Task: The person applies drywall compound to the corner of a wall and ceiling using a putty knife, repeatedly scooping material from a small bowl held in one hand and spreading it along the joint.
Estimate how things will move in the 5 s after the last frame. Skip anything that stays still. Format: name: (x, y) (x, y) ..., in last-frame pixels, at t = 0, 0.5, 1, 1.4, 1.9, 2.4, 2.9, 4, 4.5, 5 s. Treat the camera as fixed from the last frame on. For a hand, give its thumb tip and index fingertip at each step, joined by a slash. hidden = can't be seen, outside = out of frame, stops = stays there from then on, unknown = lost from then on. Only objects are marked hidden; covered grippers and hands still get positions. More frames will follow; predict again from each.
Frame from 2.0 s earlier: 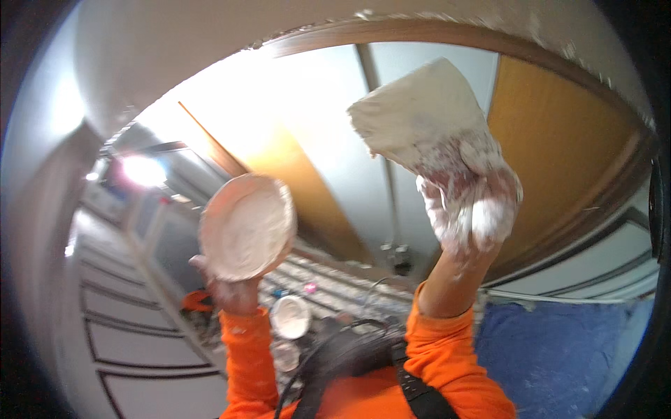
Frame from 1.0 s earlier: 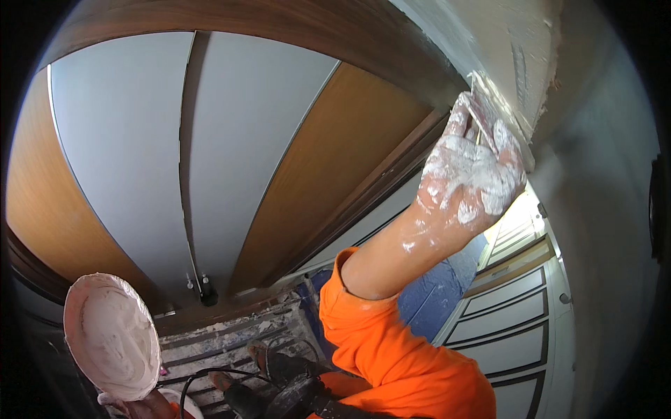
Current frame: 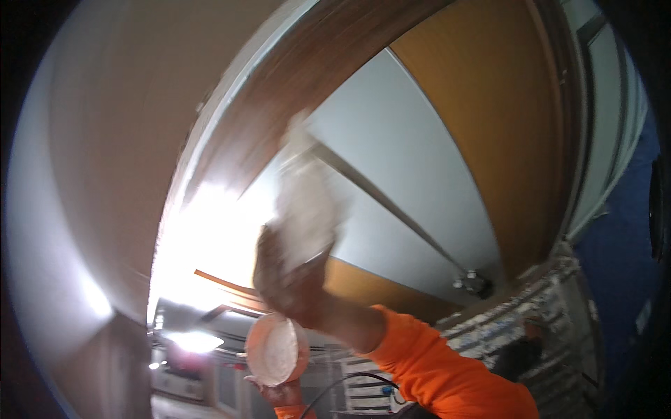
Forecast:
small orange bowl of compound: (277, 349) (267, 354) (251, 369) (241, 382) (252, 360) (247, 362) (253, 359) (246, 386) (246, 370) (246, 359)
flat compound-covered putty knife: (306, 194) (328, 21) (220, 92) (158, 231) (373, 83) (241, 99) (341, 78) (155, 283) (197, 278) (259, 330)
left hand: (245, 378)/(257, 353) (232, 384)/(246, 358) (219, 400)/(232, 371) (213, 408)/(225, 379) (220, 392)/(235, 362) (218, 394)/(230, 367) (228, 388)/(233, 367) (218, 408)/(229, 383) (220, 403)/(228, 377) (239, 387)/(241, 375)
right hand: (266, 241)/(264, 222) (258, 71)/(290, 14) (169, 176)/(201, 112) (153, 283)/(155, 236) (310, 146)/(340, 94) (177, 151)/(206, 106) (299, 155)/(308, 107) (175, 313)/(156, 290) (260, 275)/(231, 281) (289, 336)/(260, 331)

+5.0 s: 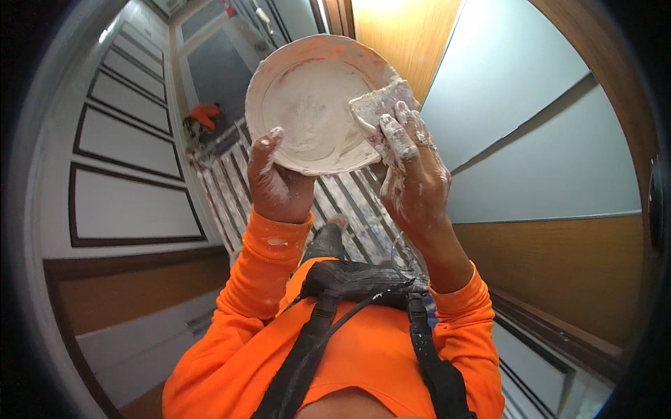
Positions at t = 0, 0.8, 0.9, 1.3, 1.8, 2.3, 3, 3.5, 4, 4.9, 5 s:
small orange bowl of compound: (320, 105) (305, 163) (284, 170) (293, 161) (312, 153) (279, 20) outside outside outside outside outside
flat compound-covered putty knife: (382, 110) (324, 149) (318, 155) (310, 153) (363, 89) outside outside outside outside outside outside
left hand: (274, 134)/(281, 103) (272, 178)/(288, 150) (255, 185)/(273, 158) (312, 181)/(282, 166) (279, 193)/(292, 163) (237, 43)/(268, 18) outside outside outside outside outside
right hand: (394, 156)/(387, 122) (360, 146)/(336, 144) (343, 153)/(322, 148) (316, 143)/(313, 149) (394, 92)/(364, 78) outside outside outside outside outside outside

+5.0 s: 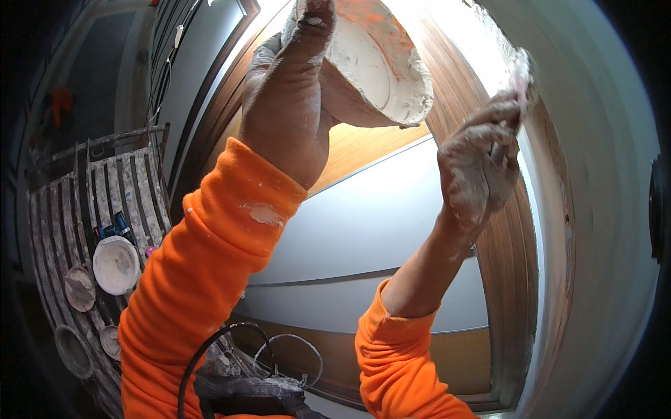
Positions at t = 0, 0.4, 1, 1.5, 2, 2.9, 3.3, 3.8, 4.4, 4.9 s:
small orange bowl of compound: (372, 65) (346, 90) (356, 73) (313, 45) (387, 109) (382, 111) (365, 110) hidden hidden (390, 207)
flat compound-covered putty knife: (519, 75) (524, 157) (553, 133) (458, 25) (547, 152) (566, 202) (495, 69) (553, 214) (569, 182) (515, 168)
left hand: (325, 0)/(334, 9) (274, 37)/(311, 22) (280, 18)/(316, 23) (242, 9)/(278, 12) (338, 44)/(371, 60) (294, 64)/(340, 63) (289, 64)/(329, 52) unknown
right hand: (516, 140)/(511, 98) (508, 186)/(515, 147) (547, 214)/(539, 149) (463, 62)/(455, 26) (542, 202)/(538, 149) (546, 262)/(543, 194) (498, 122)/(491, 80) (533, 264)/(546, 206) (556, 281)/(552, 207) (505, 202)/(508, 178)

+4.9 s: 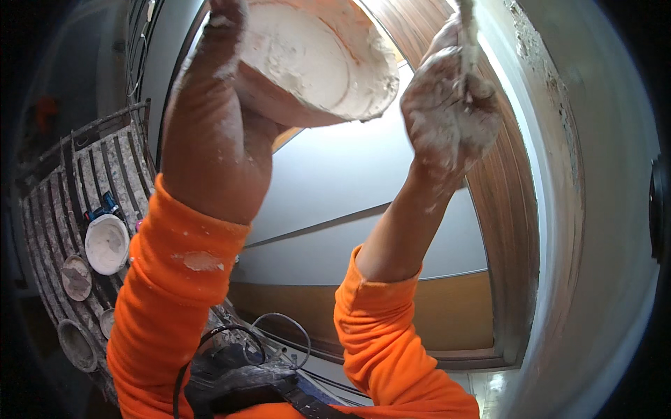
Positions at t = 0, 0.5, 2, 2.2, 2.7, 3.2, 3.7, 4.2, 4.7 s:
small orange bowl of compound: (312, 61) hidden (323, 173) (314, 157) (314, 137) (322, 130) (332, 122) (338, 150) hidden
flat compound-covered putty knife: (468, 37) (567, 148) (530, 207) (539, 85) (497, 98) (577, 206) (587, 143) (552, 126) (498, 131)
right hand: (467, 75)/(463, 48) (554, 193)/(556, 139) (519, 257)/(529, 202) (556, 160)/(533, 99) (504, 175)/(507, 105) (558, 251)/(563, 182) (560, 260)/(565, 191) (546, 217)/(546, 134) (516, 209)/(510, 147)

